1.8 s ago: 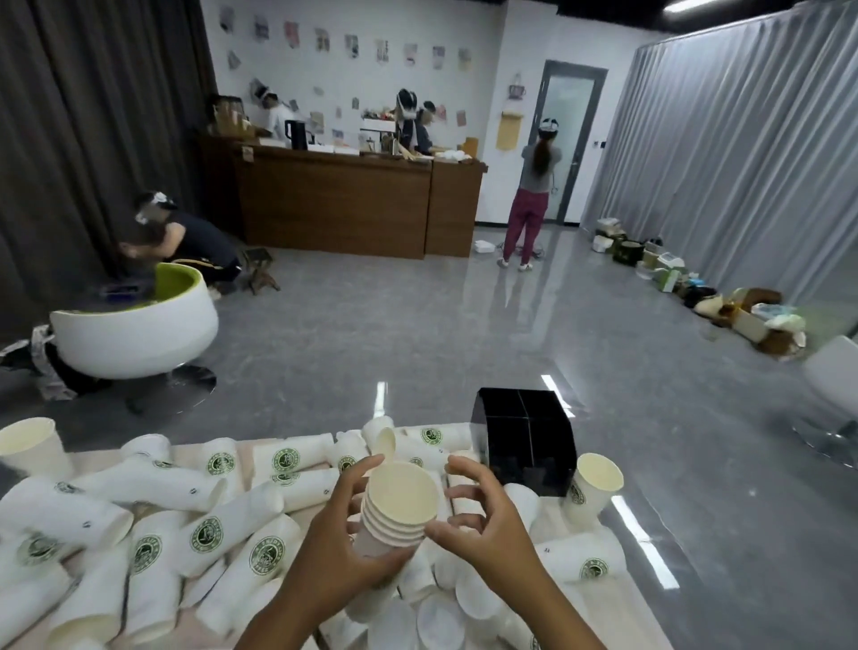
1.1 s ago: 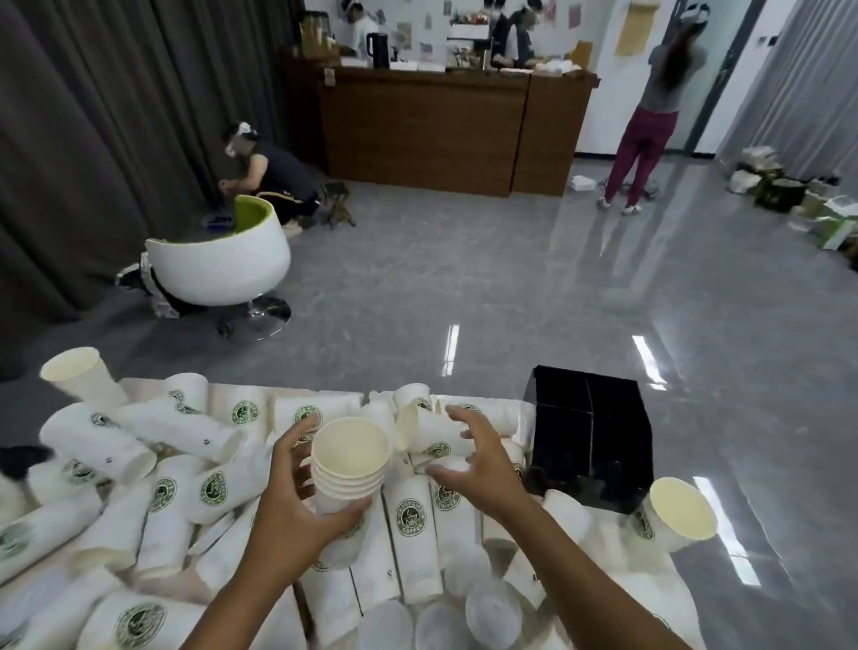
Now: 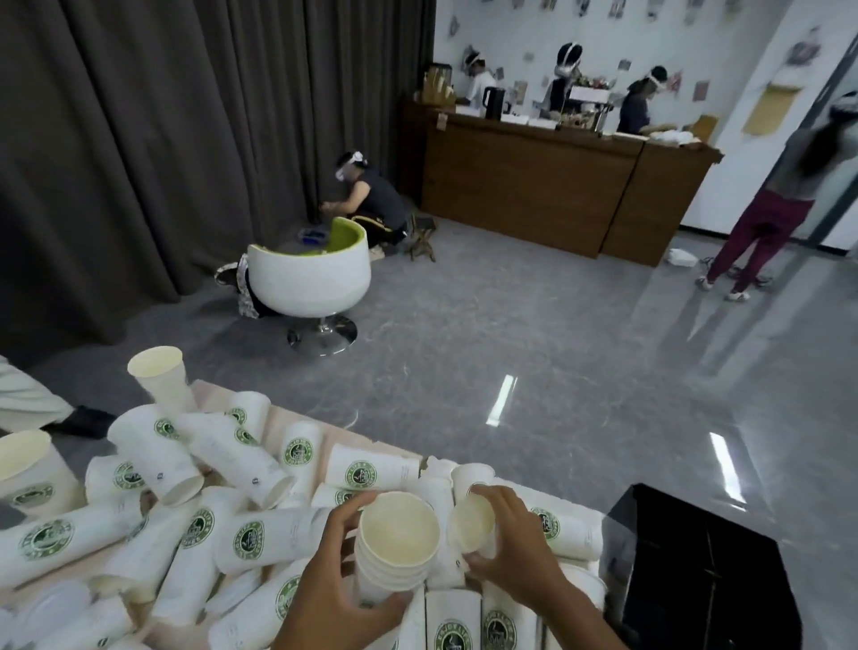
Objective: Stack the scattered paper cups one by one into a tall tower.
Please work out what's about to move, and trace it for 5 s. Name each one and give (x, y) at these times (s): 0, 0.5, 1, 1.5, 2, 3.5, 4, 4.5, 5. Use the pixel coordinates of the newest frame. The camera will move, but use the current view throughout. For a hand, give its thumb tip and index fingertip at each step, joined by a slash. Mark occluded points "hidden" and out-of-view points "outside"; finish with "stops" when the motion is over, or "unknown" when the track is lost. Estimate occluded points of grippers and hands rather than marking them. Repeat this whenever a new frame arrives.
stack of nested paper cups: (394, 550) (400, 526) (349, 603) (277, 610) (357, 567) (463, 436) (455, 441) (440, 438) (373, 446)
white paper cup with green logo: (476, 525) (497, 514) (450, 474) (319, 522) (389, 496) hidden hidden hidden hidden
white paper cup with green logo: (472, 477) (472, 477) (472, 477) (472, 477) (472, 477) (472, 477) (479, 528) (502, 491) (537, 346)
left hand: (411, 609)/(382, 502) (390, 553)/(397, 509) outside/(341, 509) (327, 646)/(267, 493) (392, 619)/(345, 451) (470, 467)/(457, 387) (469, 471)/(443, 389) (454, 472)/(429, 379) (399, 468)/(364, 355)
right hand: (462, 560)/(470, 491) (476, 530)/(480, 481) (454, 509)/(548, 370) (272, 584)/(353, 457) (385, 576)/(462, 455) (485, 475)/(491, 451) (476, 469)/(476, 474) (507, 444)/(510, 450) (617, 291)/(619, 298)

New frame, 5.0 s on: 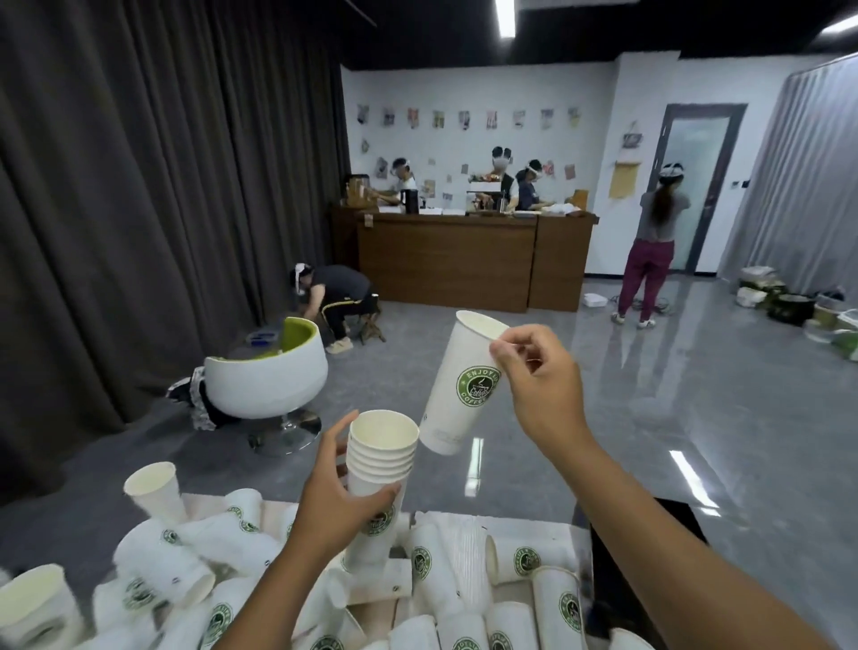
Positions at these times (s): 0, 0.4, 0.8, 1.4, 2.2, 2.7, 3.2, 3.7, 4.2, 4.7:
stack of nested paper cups: (378, 476) (318, 509) (270, 563) (361, 600) (671, 619) (681, 618) (636, 606) (524, 569) (403, 588) (302, 649)
white paper cup with green logo: (464, 382) (333, 392) (263, 509) hidden hidden hidden hidden hidden hidden hidden
white paper cup with green logo: outside outside outside outside outside (765, 644) (768, 628) (631, 466) (409, 537) (307, 599)
left hand: (398, 488)/(362, 415) (349, 520)/(280, 422) (303, 592)/(238, 473) (384, 642)/(348, 543) outside/(668, 550) outside/(679, 554) outside/(627, 545) (551, 608)/(507, 492) (429, 633)/(382, 506) outside/(292, 559)
right hand: (499, 345)/(499, 348) (387, 353)/(385, 355) (277, 538)/(283, 533) (508, 619)/(519, 571) outside outside outside (686, 488)/(706, 495) (443, 552)/(444, 525) (346, 622)/(340, 617)

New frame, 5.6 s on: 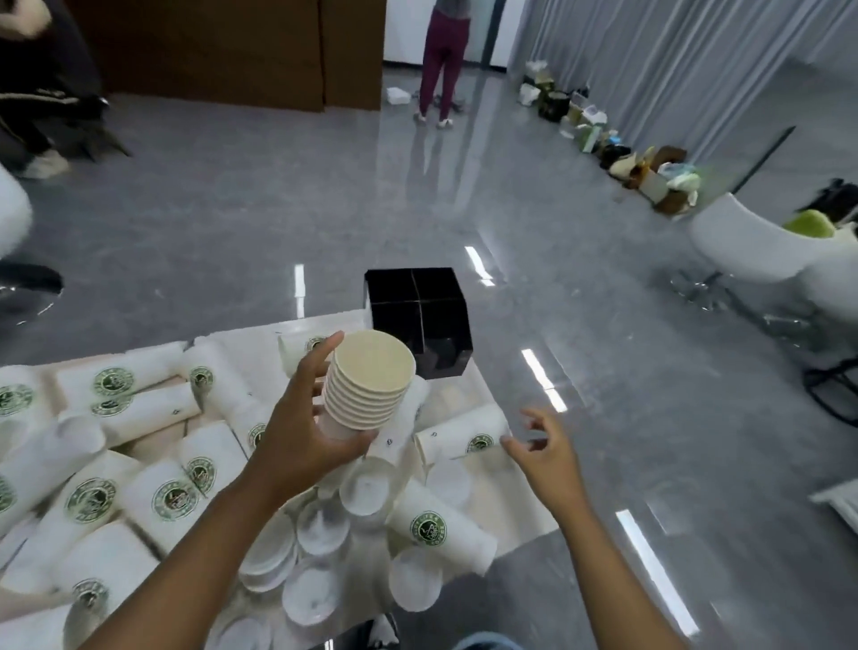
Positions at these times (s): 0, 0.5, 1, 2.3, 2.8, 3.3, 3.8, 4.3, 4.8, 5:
stack of nested paper cups: (362, 391) (431, 373) (413, 364) outside outside outside outside hidden outside outside
white paper cup with green logo: (463, 434) (467, 432) (484, 396) outside hidden hidden hidden hidden hidden hidden
left hand: (378, 439)/(343, 338) (432, 416)/(428, 329) (417, 409)/(407, 321) (14, 456)/outside outside outside unknown
right hand: (500, 437)/(519, 411) (495, 432)/(509, 405) (515, 397)/(515, 370) outside (2, 459)/outside (125, 559)/(97, 495) outside outside outside outside

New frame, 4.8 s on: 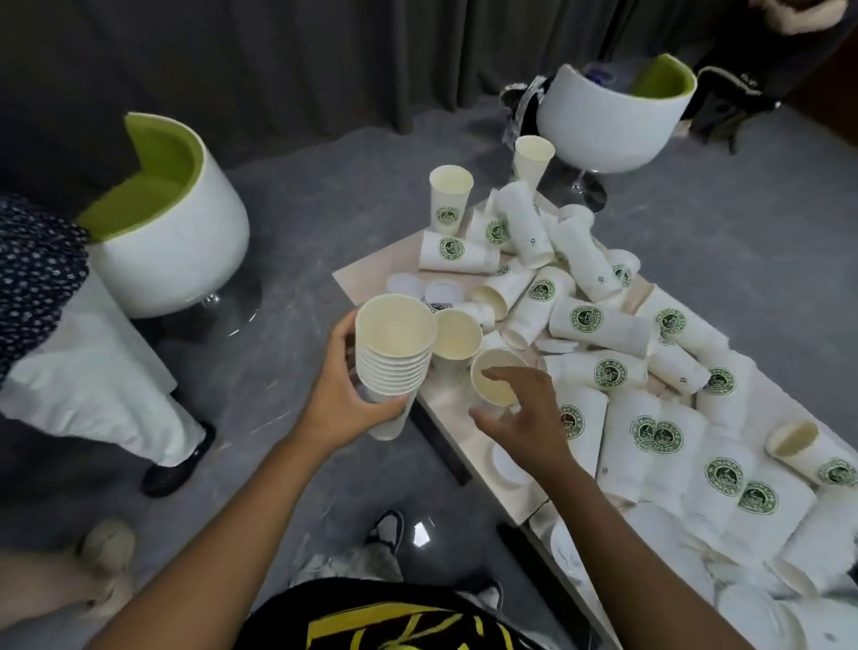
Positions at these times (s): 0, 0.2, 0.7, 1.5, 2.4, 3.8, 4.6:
stack of nested paper cups: (393, 359) (390, 363) (391, 344) (369, 311) (346, 337) (366, 300) (340, 342)
white paper cup with green logo: (497, 381) (493, 380) (518, 358) (395, 233) hidden hidden hidden
white paper cup with green logo: (454, 339) (454, 339) (454, 339) (454, 339) (446, 339) (389, 251) hidden
left hand: (413, 406)/(369, 310) (410, 406)/(372, 314) (402, 387)/(377, 292) (388, 356)/(354, 244) (362, 379)/(330, 286) (380, 344)/(348, 235) (362, 381)/(305, 288)
right hand: (471, 412)/(484, 376) (468, 409)/(479, 390) (518, 376)/(523, 364) (416, 260)/(417, 246) (420, 368)/(438, 332) (370, 286)/(370, 257) (460, 334)/(463, 285)

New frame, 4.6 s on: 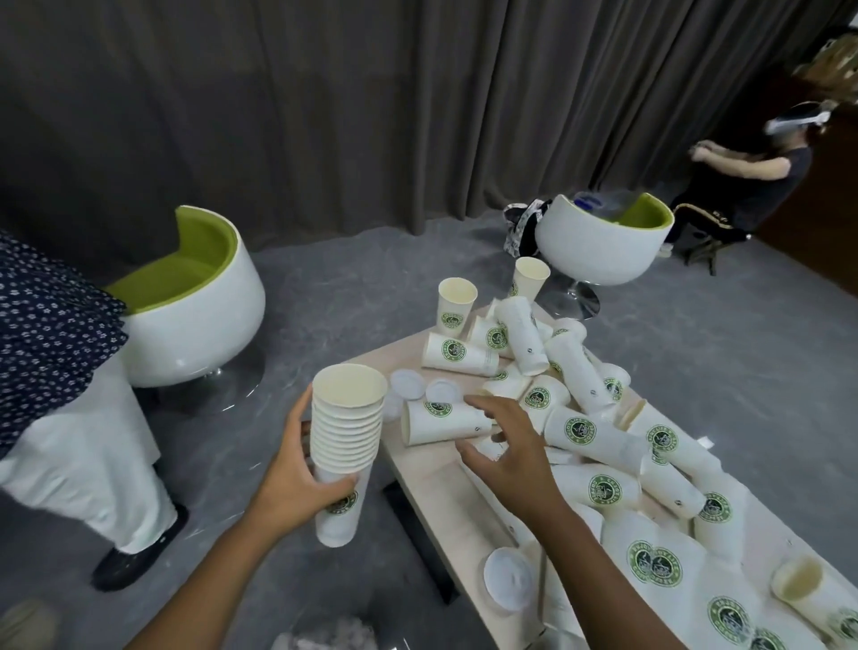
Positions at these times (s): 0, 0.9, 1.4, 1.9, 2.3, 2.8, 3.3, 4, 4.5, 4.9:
stack of nested paper cups: (345, 442) (307, 374) (346, 340) (429, 324) (483, 356) (501, 395) (461, 401) (418, 374) (424, 355) (481, 364)
white paper cup with green logo: (446, 421) (448, 411) (435, 375) (555, 238) (586, 259) (528, 357) hidden hidden hidden hidden
white paper cup with green logo: (493, 493) (493, 493) (493, 493) (493, 493) (493, 493) (493, 493) (493, 493) (505, 499) (498, 452) (589, 393)
left hand: (360, 484)/(319, 388) (320, 409)/(290, 335) (356, 381)/(332, 301) (430, 374)/(417, 280) (487, 405)/(476, 295) (497, 452)/(487, 340) (464, 462)/(446, 351) (422, 425)/(400, 334) (426, 406)/(406, 318) (473, 422)/(467, 323)
right hand: (459, 445)/(465, 399) (421, 426)/(398, 417) (444, 398)/(441, 395) (584, 257)/(588, 257) (641, 271)/(640, 276) (572, 394)/(573, 366) (560, 438)/(562, 404) (471, 469)/(461, 433) (491, 433)/(495, 424) (601, 401)/(610, 393)

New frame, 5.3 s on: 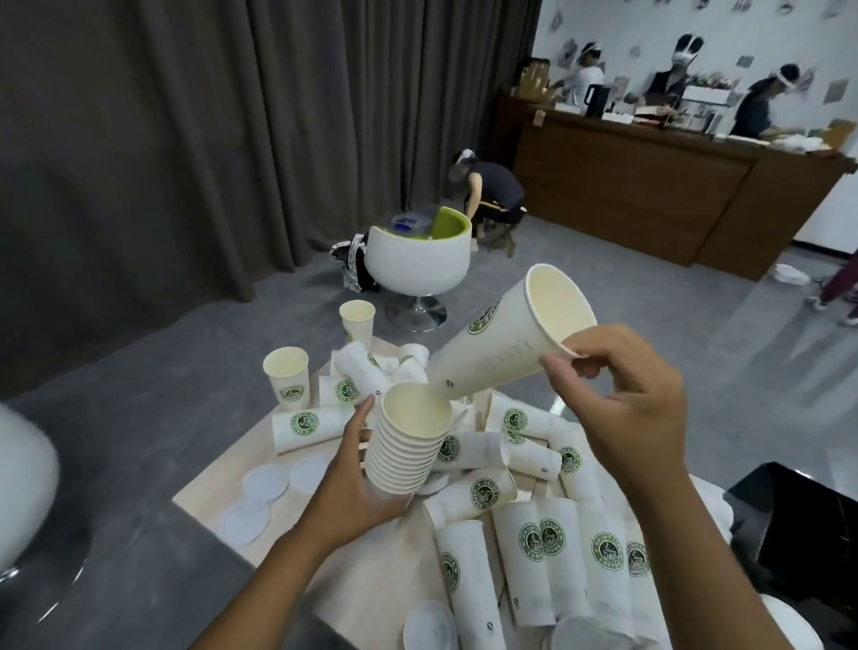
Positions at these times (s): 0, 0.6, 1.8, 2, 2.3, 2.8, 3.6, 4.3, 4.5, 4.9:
stack of nested paper cups: (404, 445) (443, 469) (345, 458) (331, 435) (353, 414) (368, 416) (421, 439) (467, 438) (467, 434) (452, 421)
white paper cup with green logo: (509, 335) (499, 388) hidden hidden hidden hidden hidden hidden hidden hidden
tall white paper cup with green logo: (466, 450) (466, 450) (466, 450) (466, 450) (463, 453) (465, 455) (529, 379) (530, 368) (533, 366) (523, 364)
left hand: (422, 501)/(373, 397) (461, 516)/(411, 412) (374, 519)/(315, 423) (354, 495)/(307, 405) (364, 473)/(329, 388) (376, 475)/(348, 390) (436, 505)/(397, 404) (496, 495)/(444, 384) (489, 488)/(437, 378) (473, 481)/(423, 371)
right hand: (551, 360)/(560, 361) (532, 415)/(545, 410) (491, 494)/(504, 451) (467, 466)/(480, 424) (482, 463)/(498, 421) (494, 467)/(499, 434) (577, 446)/(602, 411) (587, 445)/(617, 366) (575, 431)/(600, 354) (548, 411)/(575, 363)

